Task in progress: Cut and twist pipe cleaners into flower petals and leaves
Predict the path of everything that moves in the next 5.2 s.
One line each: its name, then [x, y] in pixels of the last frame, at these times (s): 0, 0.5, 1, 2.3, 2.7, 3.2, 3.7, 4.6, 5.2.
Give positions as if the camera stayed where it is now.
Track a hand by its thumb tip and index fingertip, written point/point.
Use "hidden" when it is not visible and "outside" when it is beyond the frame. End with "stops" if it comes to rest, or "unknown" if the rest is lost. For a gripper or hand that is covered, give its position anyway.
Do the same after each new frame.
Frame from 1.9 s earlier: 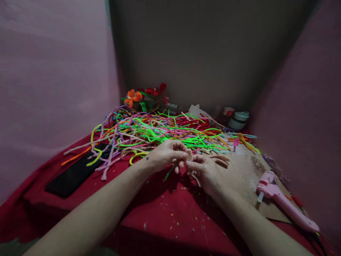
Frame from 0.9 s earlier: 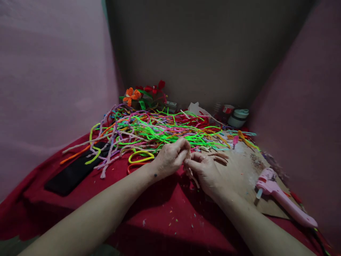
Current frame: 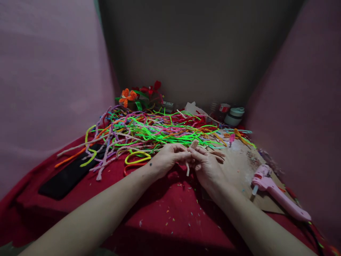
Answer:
left hand: [192, 153]/[190, 157] [192, 150]/[185, 158] [190, 150]/[185, 157] [187, 153]/[185, 153] [185, 155]/[185, 156] [187, 154]/[186, 161] [187, 160]/[186, 160] [191, 158]/[187, 166] [190, 157]/[188, 163]
right hand: [190, 149]/[191, 150] [195, 144]/[194, 155] [194, 144]/[195, 156] [187, 153]/[187, 160] [187, 154]/[190, 159] [189, 151]/[191, 157] [190, 153]/[194, 158] [189, 150]/[192, 159] [199, 142]/[196, 146]

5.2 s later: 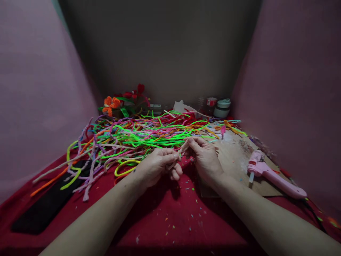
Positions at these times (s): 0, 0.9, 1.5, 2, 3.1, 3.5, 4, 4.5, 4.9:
beige pipe cleaner petal: [184, 148] [185, 148] [204, 140] [204, 148] [204, 148] [204, 148] hidden hidden hidden
long beige pipe cleaner: hidden hidden hidden hidden [114, 158] [120, 153] [151, 150] [174, 167] [182, 172]
left hand: [182, 156]/[181, 164] [182, 160]/[176, 168] [202, 143]/[194, 150] [181, 138]/[173, 147] [111, 161]/[110, 165] [106, 153]/[106, 155] [112, 147]/[111, 153] [148, 187]/[140, 199] [146, 150]/[144, 156]
right hand: [188, 139]/[186, 144] [191, 137]/[185, 141] [164, 181]/[176, 188] [164, 182]/[176, 187] [167, 179]/[182, 186] [167, 180]/[180, 188] [168, 164]/[159, 161] [192, 135]/[184, 142] [179, 148]/[174, 154]

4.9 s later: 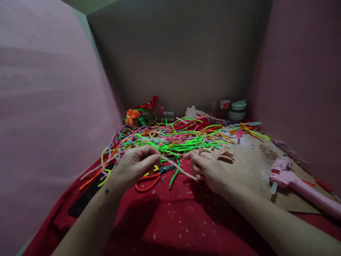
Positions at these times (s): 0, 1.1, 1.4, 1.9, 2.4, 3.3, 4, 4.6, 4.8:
long beige pipe cleaner: [193, 177] [204, 189] [202, 188] [203, 189] [205, 188] [203, 188] [202, 187] [202, 190] [203, 190]
scissors with yellow and orange handles: [156, 176] hidden hidden [157, 173] [151, 172] [165, 169] [167, 169] [169, 151] [169, 149]
left hand: [160, 156]/[159, 161] [183, 149]/[178, 156] [183, 154]/[180, 160] [159, 170]/[158, 172] [147, 179]/[145, 180] [153, 173]/[157, 178] [155, 175]/[159, 179] [185, 161]/[181, 157] [185, 158]/[179, 156]
right hand: [190, 154]/[186, 159] [186, 160]/[187, 161] [186, 159]/[186, 162] [187, 160]/[188, 164] [188, 158]/[188, 161] [189, 159]/[187, 160] [187, 159]/[189, 162] [184, 164]/[187, 169] [184, 165]/[186, 170]

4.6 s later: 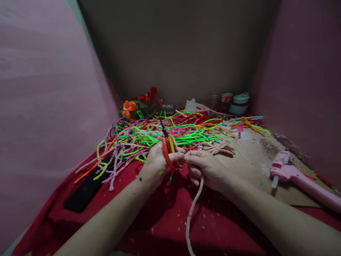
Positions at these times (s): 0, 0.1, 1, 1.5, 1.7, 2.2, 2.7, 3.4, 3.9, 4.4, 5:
long beige pipe cleaner: [202, 183] [203, 184] [206, 182] [208, 187] [210, 181] [210, 178] [214, 179] [213, 180] [213, 180] [217, 179] [222, 181]
scissors with yellow and orange handles: [168, 144] [168, 142] [162, 139] [169, 141] [162, 141] [173, 151] stops
left hand: [185, 154]/[180, 150] [184, 151]/[178, 148] [176, 145]/[171, 144] [183, 147]/[177, 149] [175, 146]/[165, 146] [169, 157]/[167, 159] [164, 155]/[165, 157] stops
right hand: [183, 157]/[186, 162] [184, 158]/[186, 163] [182, 161]/[176, 166] [181, 157]/[183, 162] [186, 151]/[184, 155] [193, 147]/[193, 150] [193, 150]/[191, 153] [193, 152]/[190, 156] [193, 152]/[189, 154] [195, 148]/[196, 150] [196, 149]/[189, 141]

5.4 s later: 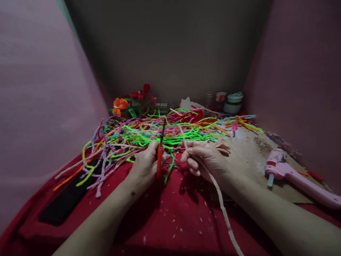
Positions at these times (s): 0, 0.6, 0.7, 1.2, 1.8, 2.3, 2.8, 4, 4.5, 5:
long beige pipe cleaner: [215, 183] [182, 171] [184, 165] [173, 161] [162, 155] [159, 153] [165, 136] [184, 127] [181, 128] [184, 124]
scissors with yellow and orange handles: [160, 149] [131, 134] [137, 139] [125, 134] [112, 132] [112, 131] [126, 134] [165, 150] [166, 151] [163, 150]
left hand: [168, 156]/[166, 155] [155, 139]/[150, 139] [161, 142]/[156, 139] [150, 137]/[141, 135] [138, 134]/[129, 132] [136, 134]/[128, 132] [140, 136]/[132, 136] [153, 154]/[156, 154] [155, 158]/[156, 157] [153, 156]/[155, 156]
right hand: [188, 153]/[184, 147] [178, 168]/[179, 170] [179, 163]/[180, 166] [178, 166]/[178, 170] [178, 170]/[172, 172] [180, 176]/[175, 174] [181, 157]/[178, 156] [188, 148]/[189, 146] stops

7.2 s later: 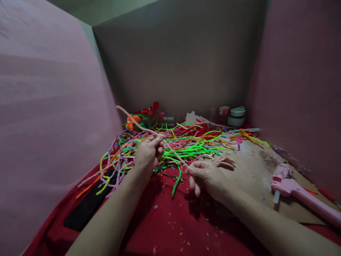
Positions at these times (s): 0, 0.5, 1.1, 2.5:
long beige pipe cleaner: [157, 134] [173, 142] [189, 161] [182, 157]
left hand: [164, 136]/[163, 138] [164, 141]/[160, 145] [189, 160]/[187, 161] [185, 156]/[183, 160]
right hand: [187, 167]/[189, 177] [201, 162]/[190, 146] [196, 154]/[192, 156] [192, 162]/[191, 167]

